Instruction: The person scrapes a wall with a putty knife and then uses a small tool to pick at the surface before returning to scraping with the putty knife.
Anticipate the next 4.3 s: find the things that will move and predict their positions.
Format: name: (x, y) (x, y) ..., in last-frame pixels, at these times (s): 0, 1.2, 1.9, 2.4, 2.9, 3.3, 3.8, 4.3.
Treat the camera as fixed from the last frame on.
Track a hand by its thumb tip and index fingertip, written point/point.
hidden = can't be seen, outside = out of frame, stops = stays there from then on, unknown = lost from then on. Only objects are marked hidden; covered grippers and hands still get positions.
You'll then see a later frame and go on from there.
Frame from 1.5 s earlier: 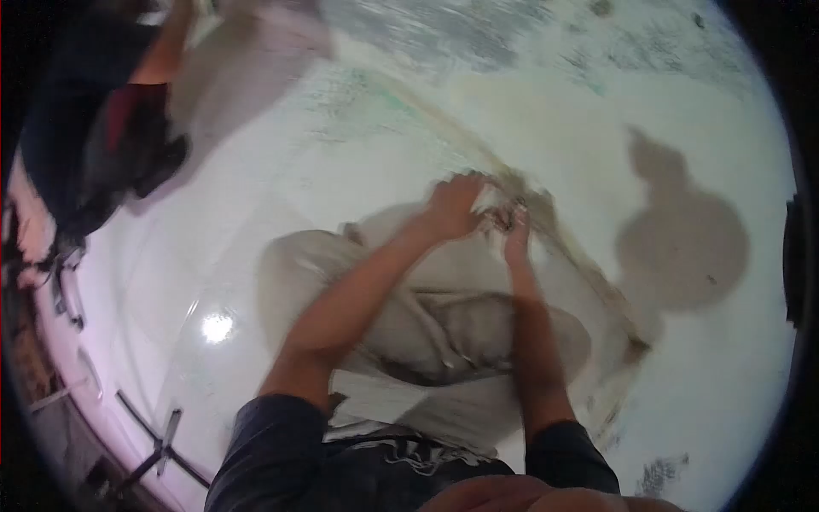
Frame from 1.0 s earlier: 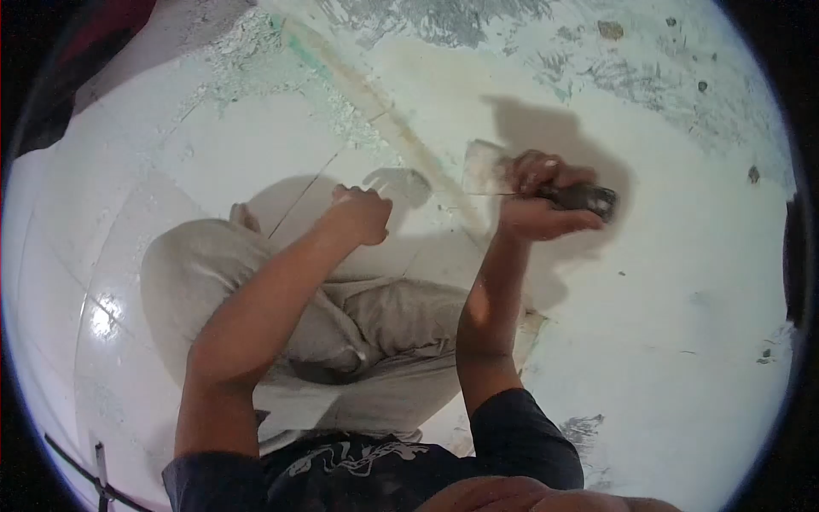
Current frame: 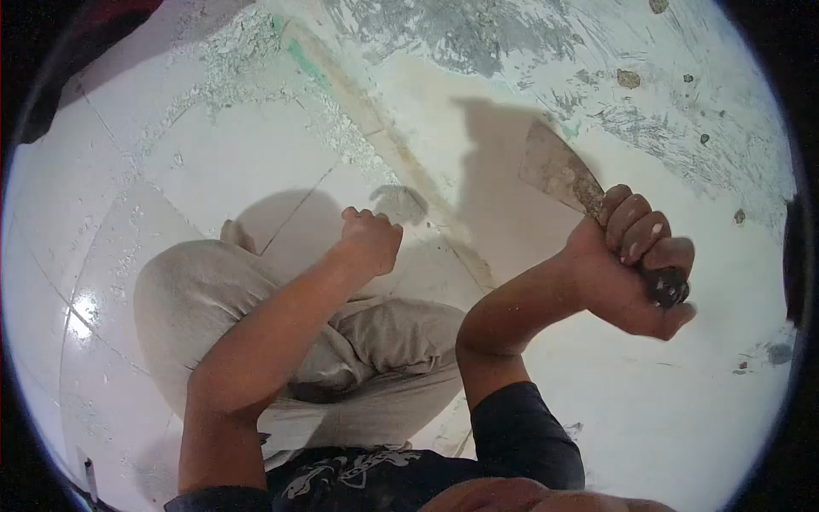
putty knife with black handle: (598, 209) (589, 183) (580, 170) (546, 133) (526, 126) (549, 138) (509, 120) (508, 124)
right hand: (695, 292)/(643, 251) (650, 319)/(604, 238) (634, 296)/(587, 206) (600, 191)/(554, 150) (563, 180)/(539, 146) (612, 218)/(562, 171) (577, 166)/(529, 128) (582, 183)/(530, 149)

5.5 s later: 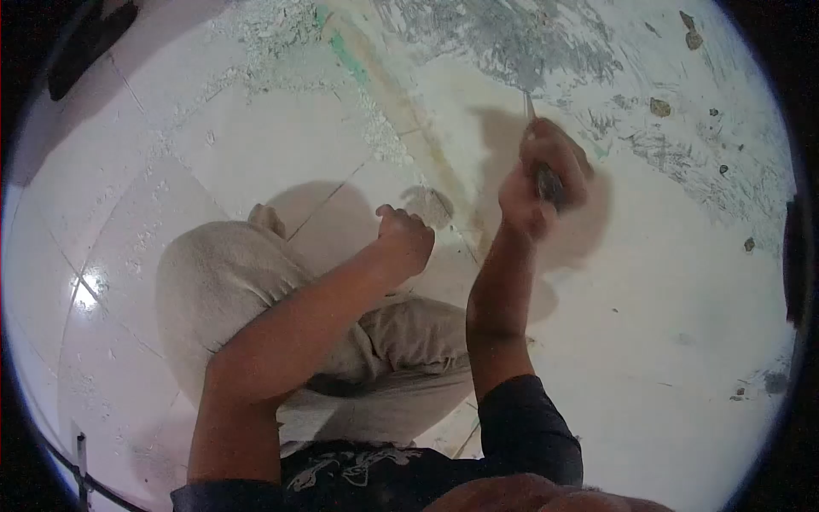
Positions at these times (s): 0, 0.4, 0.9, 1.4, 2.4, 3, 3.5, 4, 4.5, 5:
putty knife with black handle: (537, 143) (528, 134) (511, 147) (438, 228) (416, 241) (418, 229) (414, 238) (411, 232) (493, 249) (593, 192)
left hand: (413, 257)/(415, 237) (412, 257)/(415, 237) (416, 249)/(414, 229) (420, 245)/(416, 217) (422, 261)/(426, 246) (423, 259)/(425, 243) (418, 257)/(417, 242) (417, 245)/(422, 231) (389, 262)/(397, 243) (399, 272)/(405, 255)
right hand: (544, 187)/(535, 149) (565, 217)/(537, 168) (501, 163)/(502, 145) (441, 224)/(433, 215) (432, 226)/(411, 228) (429, 221)/(417, 222) (431, 228)/(407, 229) (422, 237)/(409, 226) (513, 225)/(493, 238) (648, 305)/(607, 238)

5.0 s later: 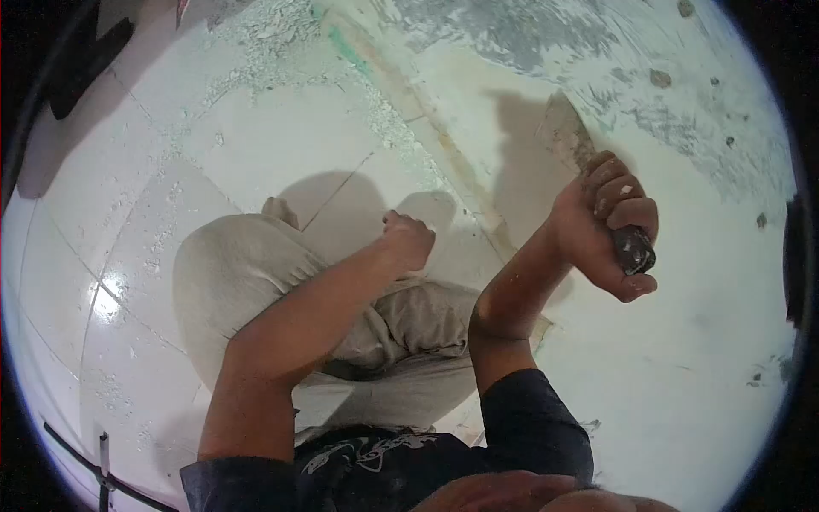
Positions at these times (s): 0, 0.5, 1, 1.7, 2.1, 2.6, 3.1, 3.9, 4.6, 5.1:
putty knife with black handle: (594, 169) (536, 148) (427, 222) (409, 219) (437, 212) (588, 191) (528, 99) (539, 127) (503, 107) (463, 124)
left hand: (413, 258)/(418, 241) (412, 259)/(416, 241) (412, 246)/(408, 222) (422, 247)/(432, 235) (428, 225)/(442, 205) (402, 260)/(403, 241) (415, 261)/(420, 245) (408, 254)/(412, 239) (410, 254)/(415, 236) (436, 296)/(429, 290)
right hand: (655, 284)/(610, 215) (562, 189)/(530, 155) (424, 225)/(428, 220) (405, 231)/(408, 212) (434, 215)/(439, 214) (662, 261)/(603, 203) (597, 131)/(544, 110) (585, 198)/(540, 128) (500, 127)/(500, 107) (434, 188)/(455, 152)

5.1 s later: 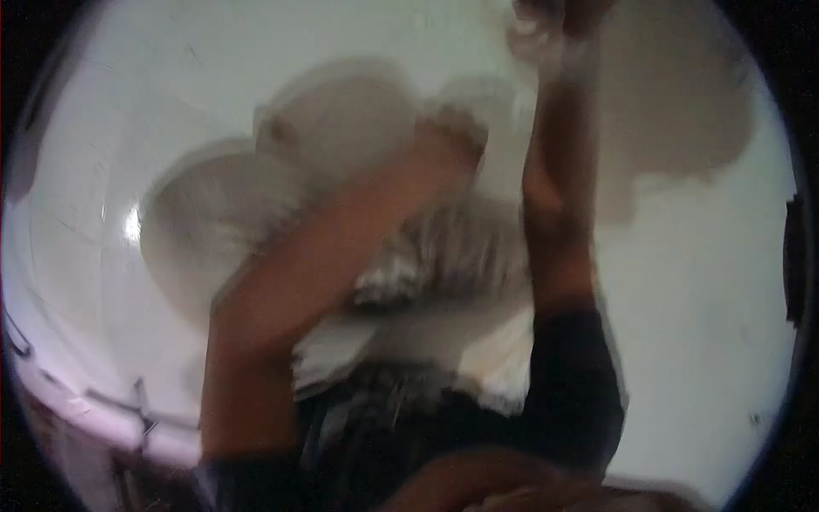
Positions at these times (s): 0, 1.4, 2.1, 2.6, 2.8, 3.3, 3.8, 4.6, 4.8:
putty knife with black handle: (531, 23) (497, 187) (471, 177) (474, 181) (470, 175) (476, 172) (473, 172) (498, 154) (578, 165)
right hand: (477, 121)/(515, 65) (488, 196)/(491, 183) (463, 184)/(471, 173) (460, 191)/(470, 183) (461, 182)/(468, 171) (448, 202)/(458, 197) (460, 184)/(469, 175) (483, 148)/(485, 163) (635, 188)/(583, 160)

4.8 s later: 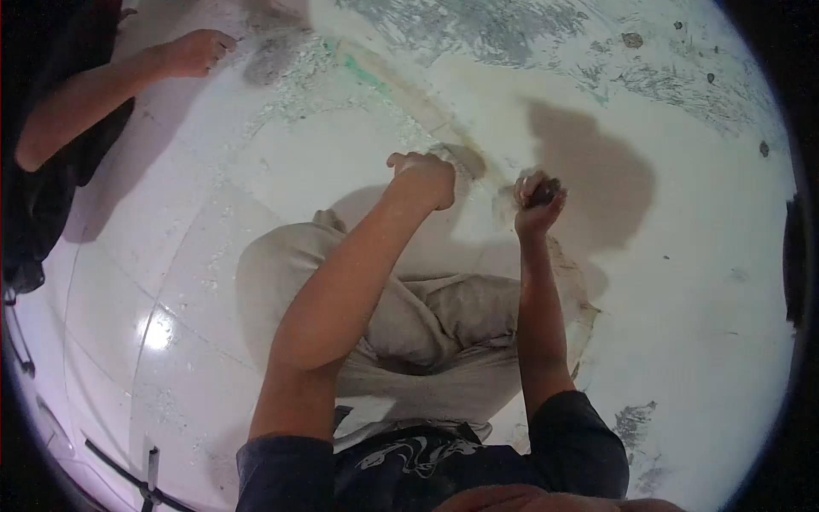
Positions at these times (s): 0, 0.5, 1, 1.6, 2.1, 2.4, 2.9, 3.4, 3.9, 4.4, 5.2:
putty knife with black handle: (529, 196) (496, 66) (454, 71) (446, 84) (452, 71) (441, 71) (433, 98) (459, 92) (434, 84) (431, 85) (466, 82)
left hand: (442, 194)/(435, 178) (452, 200)/(454, 188) (457, 207)/(460, 194) (453, 202)/(455, 186) (456, 204)/(458, 186) (459, 208)/(460, 193) (452, 211)/(456, 194) (451, 207)/(453, 193) (465, 212)/(457, 191) (464, 207)/(455, 181) (464, 209)/(458, 189)
right hand: (566, 190)/(533, 193) (524, 69)/(497, 67) (485, 101)/(480, 84) (453, 127)/(455, 86) (449, 80)/(460, 83) (460, 72)/(456, 77) (400, 129)/(423, 92) (449, 144)/(454, 99) (384, 145)/(404, 109) (381, 131)/(402, 100) (526, 77)/(484, 77)

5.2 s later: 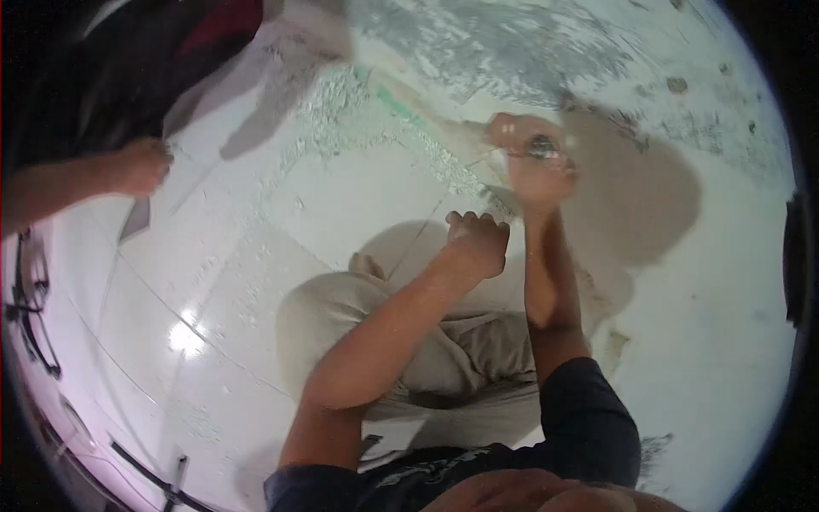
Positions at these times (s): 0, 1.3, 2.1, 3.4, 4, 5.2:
putty knife with black handle: (505, 141) (521, 137) (501, 213) (527, 267) (520, 260) (461, 282)
left hand: (499, 257)/(494, 234) (478, 256)/(477, 236) (481, 256)/(481, 243) (423, 262)/(408, 228) (352, 305)/(323, 283) (343, 297)/(339, 263)
right hand: (568, 138)/(523, 133) (491, 127)/(476, 118) (488, 223)/(501, 219) (532, 257)/(531, 253) (521, 247)/(518, 251) (492, 304)/(490, 294)

